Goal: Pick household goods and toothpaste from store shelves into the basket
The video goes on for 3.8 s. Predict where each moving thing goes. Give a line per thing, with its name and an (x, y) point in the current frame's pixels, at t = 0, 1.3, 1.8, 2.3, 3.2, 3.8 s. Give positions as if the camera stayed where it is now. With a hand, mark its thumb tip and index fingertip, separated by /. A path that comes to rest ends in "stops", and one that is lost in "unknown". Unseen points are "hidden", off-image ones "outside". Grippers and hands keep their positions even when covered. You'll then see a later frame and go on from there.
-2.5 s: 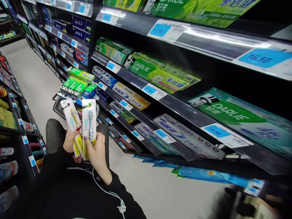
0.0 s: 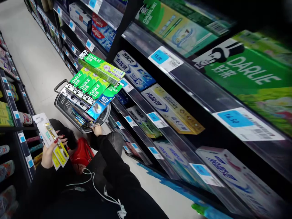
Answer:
blue toothbrush pack: (84, 119) hidden hidden hidden (77, 122) (77, 122)
gold toothbrush pack: (56, 142) (74, 154) (138, 193) (131, 186) (123, 176) (98, 119)
pink toothbrush pack: (47, 139) (65, 155) (68, 159) (69, 160) (100, 166) (50, 139)
left hand: (57, 139)/(57, 131) (76, 158)/(81, 148) (71, 162)/(79, 151) (74, 165)/(81, 152) (97, 187)/(99, 170) (61, 149)/(58, 140)
right hand: (90, 125)/(91, 126) (76, 147)/(79, 148) (127, 170)/(122, 173) unknown

